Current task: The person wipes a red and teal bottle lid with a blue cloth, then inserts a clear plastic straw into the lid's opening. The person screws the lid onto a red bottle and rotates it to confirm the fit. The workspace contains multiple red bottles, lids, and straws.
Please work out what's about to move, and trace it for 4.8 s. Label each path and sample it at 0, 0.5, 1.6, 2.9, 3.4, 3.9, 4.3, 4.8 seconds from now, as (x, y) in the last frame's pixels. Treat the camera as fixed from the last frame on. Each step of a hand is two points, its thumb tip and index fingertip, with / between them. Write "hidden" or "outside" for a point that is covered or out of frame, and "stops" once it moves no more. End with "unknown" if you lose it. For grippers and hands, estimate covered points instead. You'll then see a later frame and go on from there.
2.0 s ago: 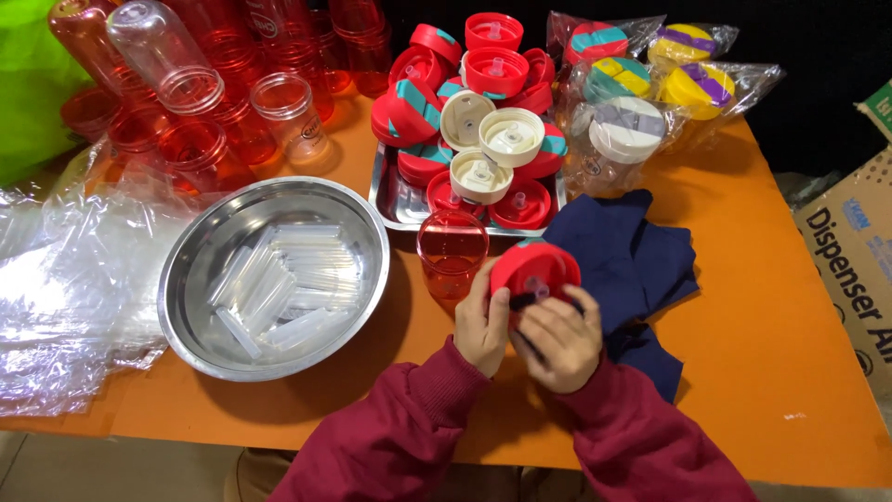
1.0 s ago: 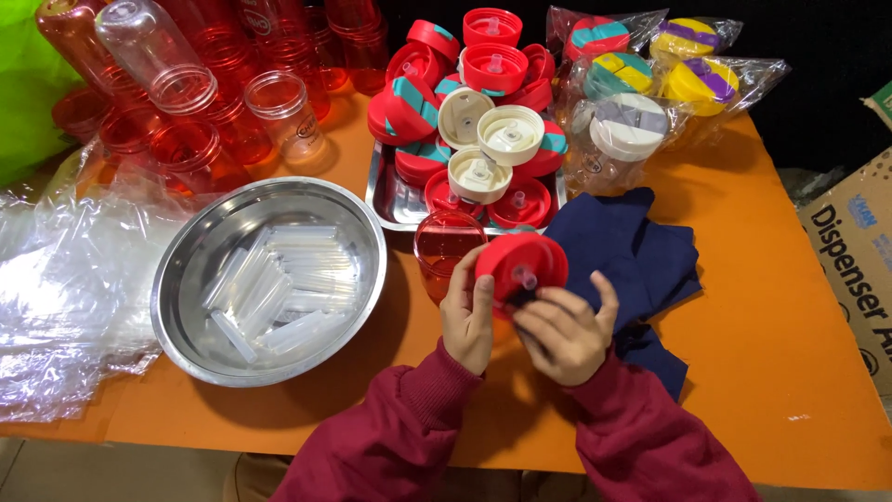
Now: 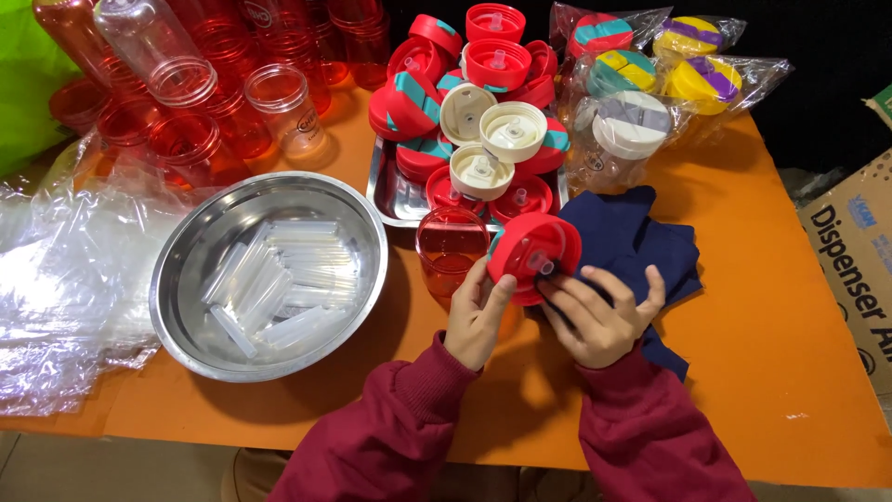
red and teal bottle lid: (534, 257) (530, 257) (526, 260) (533, 275) (522, 276) (528, 282) (533, 271) (541, 278)
left hand: (508, 275)/(510, 244) (500, 267)/(507, 237) (491, 266)/(500, 239) (504, 277)/(508, 243) (517, 275)/(524, 274) (511, 262)/(510, 299) (502, 268)/(527, 257) (499, 268)/(518, 292)
right hand: (543, 293)/(550, 294) (545, 290)/(545, 288) (513, 325)/(528, 284) (520, 325)/(527, 305) (510, 322)/(528, 304) (522, 320)/(522, 311) (534, 323)/(551, 293) (580, 323)/(563, 304)

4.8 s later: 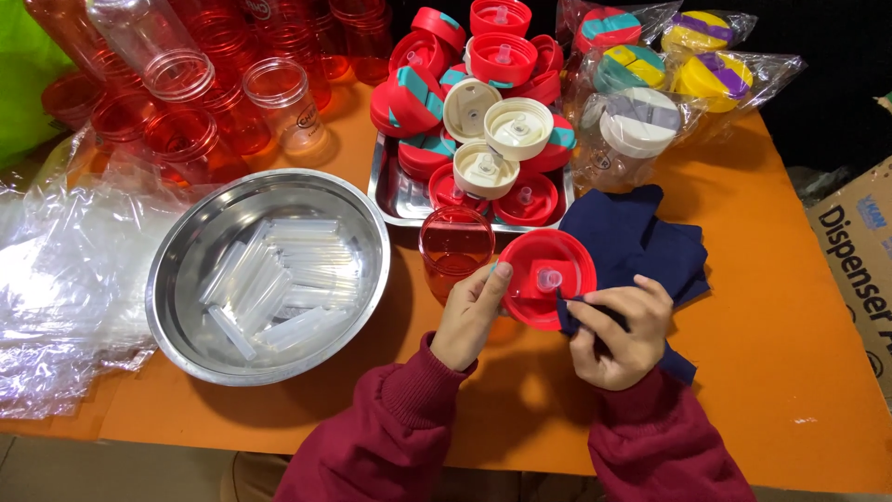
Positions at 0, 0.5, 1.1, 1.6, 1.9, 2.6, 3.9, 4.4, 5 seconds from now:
red and teal bottle lid: (546, 278) (546, 291) (544, 292) (541, 279) (544, 284) (536, 281) (543, 298) (541, 286) (529, 302)
left hand: (504, 266)/(523, 291) (520, 275)/(523, 306) (511, 276)/(517, 299) (505, 273)/(515, 298) (511, 279)/(519, 296) (513, 286)/(519, 290) (518, 282)/(529, 302) (511, 276)/(518, 240) (505, 280)/(522, 251)
right hand: (586, 324)/(569, 304) (550, 334)/(555, 264) (565, 337)/(552, 266) (571, 331)/(552, 274) (579, 299)/(574, 278) (540, 341)/(579, 278) (578, 306)/(555, 271) (575, 325)/(558, 276) (535, 336)/(546, 299)

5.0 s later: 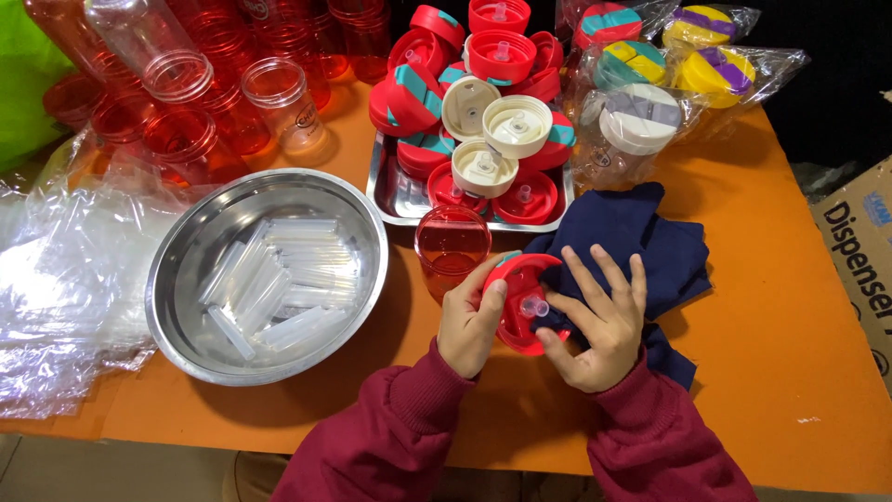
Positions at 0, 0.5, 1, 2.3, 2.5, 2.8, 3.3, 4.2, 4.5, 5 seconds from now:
red and teal bottle lid: (525, 301) (519, 297) (553, 274) (542, 281) (550, 289) (537, 279) (543, 287) (535, 295) (548, 288) (538, 302)
left hand: (500, 279)/(518, 249) (492, 268)/(506, 251) (533, 298)/(554, 264) (506, 281)/(524, 259) (516, 285)/(538, 264) (498, 276)/(519, 254) (502, 288)/(521, 275) (512, 261)/(545, 253) (546, 317)/(546, 278) (516, 288)/(535, 308)
right hand: (532, 335)/(543, 298) (520, 363)/(542, 307) (531, 314)/(557, 307) (579, 303)/(571, 308) (594, 293)/(572, 291) (561, 321)/(556, 289) (536, 354)/(597, 275) (510, 349)/(554, 287) (536, 322)/(589, 276) (511, 355)/(565, 288)

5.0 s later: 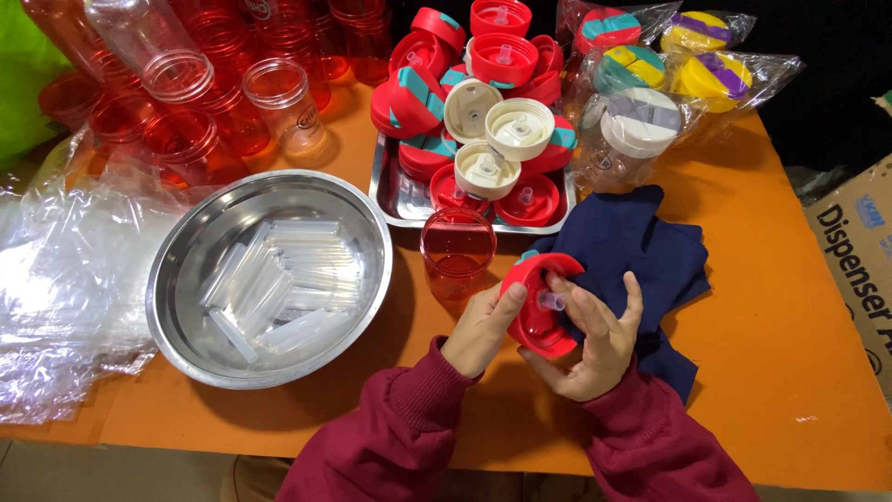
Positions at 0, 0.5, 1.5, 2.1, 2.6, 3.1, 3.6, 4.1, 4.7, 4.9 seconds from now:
red and teal bottle lid: (544, 301) (530, 298) (527, 280) (543, 272) (537, 276) (524, 271) stops
dark blue cloth: (634, 275) (635, 276) (627, 271) (659, 268) (664, 267) (684, 280) stops
clear plastic straw: hidden hidden hidden hidden hidden hidden hidden hidden (503, 280) (563, 285)
left hand: (523, 286)/(540, 307) (504, 289)/(523, 270) (489, 279)/(501, 248) (531, 303)/(524, 252) (544, 310)/(558, 278) (531, 307)/(544, 285) (379, 259)/(355, 224) (318, 298)/(315, 288) (499, 300)/(492, 297) (563, 299)/(553, 323)
right hand: (517, 353)/(573, 287) (525, 345)/(555, 306) (630, 268)/(646, 234) (593, 285)/(615, 256) (589, 272)/(607, 237) (593, 285)/(619, 255) (622, 268)/(658, 226) (620, 261)/(631, 258) (612, 265)/(617, 299) (602, 265)/(601, 268)

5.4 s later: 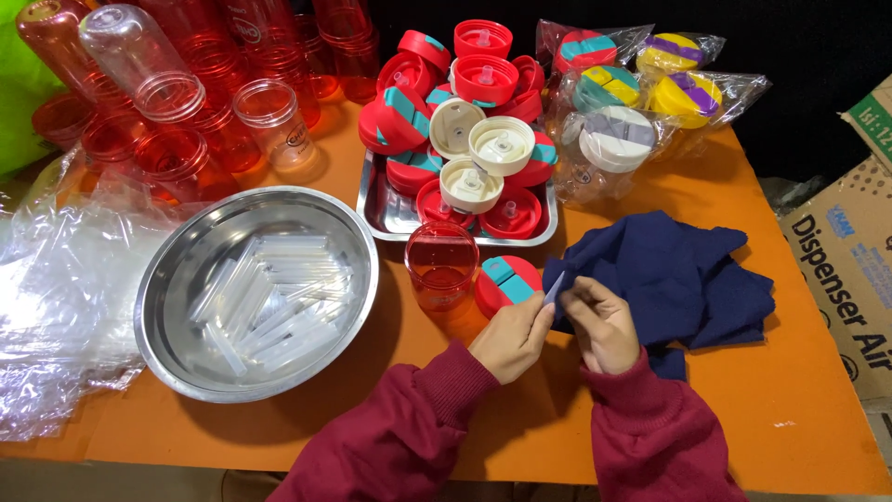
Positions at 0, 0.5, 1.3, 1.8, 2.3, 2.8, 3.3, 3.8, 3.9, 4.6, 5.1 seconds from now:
clear plastic straw: (551, 294) (572, 292) (551, 301) (540, 297) (542, 312) (554, 270) (560, 287) (573, 293) (562, 293) (528, 298) (521, 292)
left hand: (551, 303)/(542, 326) (556, 337)/(551, 332) (537, 308)/(555, 294) (547, 305)/(546, 289) (546, 306)/(523, 279) (531, 292)/(516, 294) (552, 332)/(540, 326) (545, 319)/(539, 317) (542, 315)/(537, 311) (529, 301)/(539, 288) (518, 292)/(517, 290)
right hand: (558, 297)/(561, 288) (568, 288)/(556, 302) (560, 313)/(535, 310) (544, 307)/(540, 307) (559, 293)/(565, 301) (638, 266)/(632, 270) (558, 302)/(542, 298) (574, 284)/(562, 309) (565, 292)/(551, 306) (541, 313)/(524, 307) (547, 304)/(540, 318)

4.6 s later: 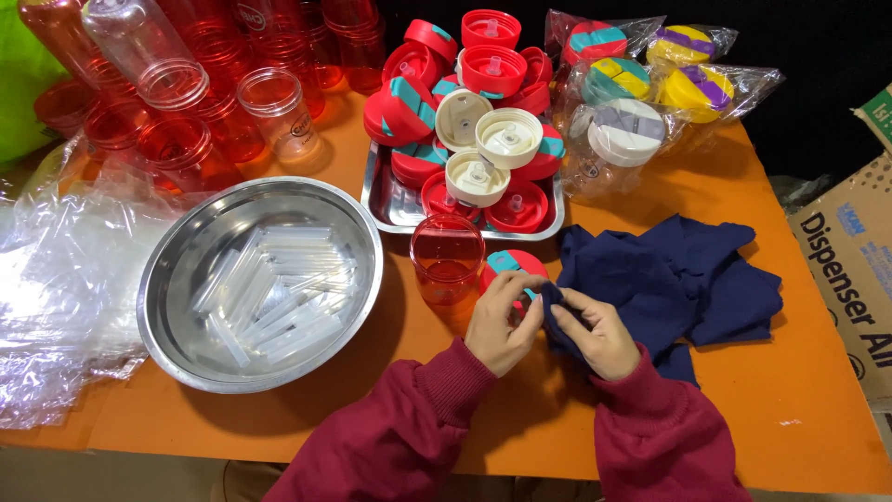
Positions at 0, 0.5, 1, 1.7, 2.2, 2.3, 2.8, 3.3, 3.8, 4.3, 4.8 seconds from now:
clear plastic straw: (537, 293) (530, 287) (554, 276) (578, 280) (581, 276) (585, 274) (619, 271) (565, 286) (556, 292) (548, 300) (551, 282)
left hand: (538, 296)/(548, 282) (528, 286)/(526, 285) (516, 290)/(513, 283) (560, 315)/(549, 313) (547, 302)/(544, 302) (549, 307)/(547, 305) (569, 318)/(558, 305) (551, 298)/(559, 281) (550, 297)/(558, 279) (524, 300)/(522, 290) (525, 302)/(518, 294)
right hand: (550, 308)/(533, 302) (556, 299)/(548, 313) (615, 269)/(611, 273) (621, 293)/(592, 265) (561, 303)/(555, 285) (562, 294)/(555, 280) (625, 270)/(603, 272) (554, 294)/(545, 286) (550, 302)/(536, 299) (573, 303)/(566, 299) (655, 265)/(678, 236)

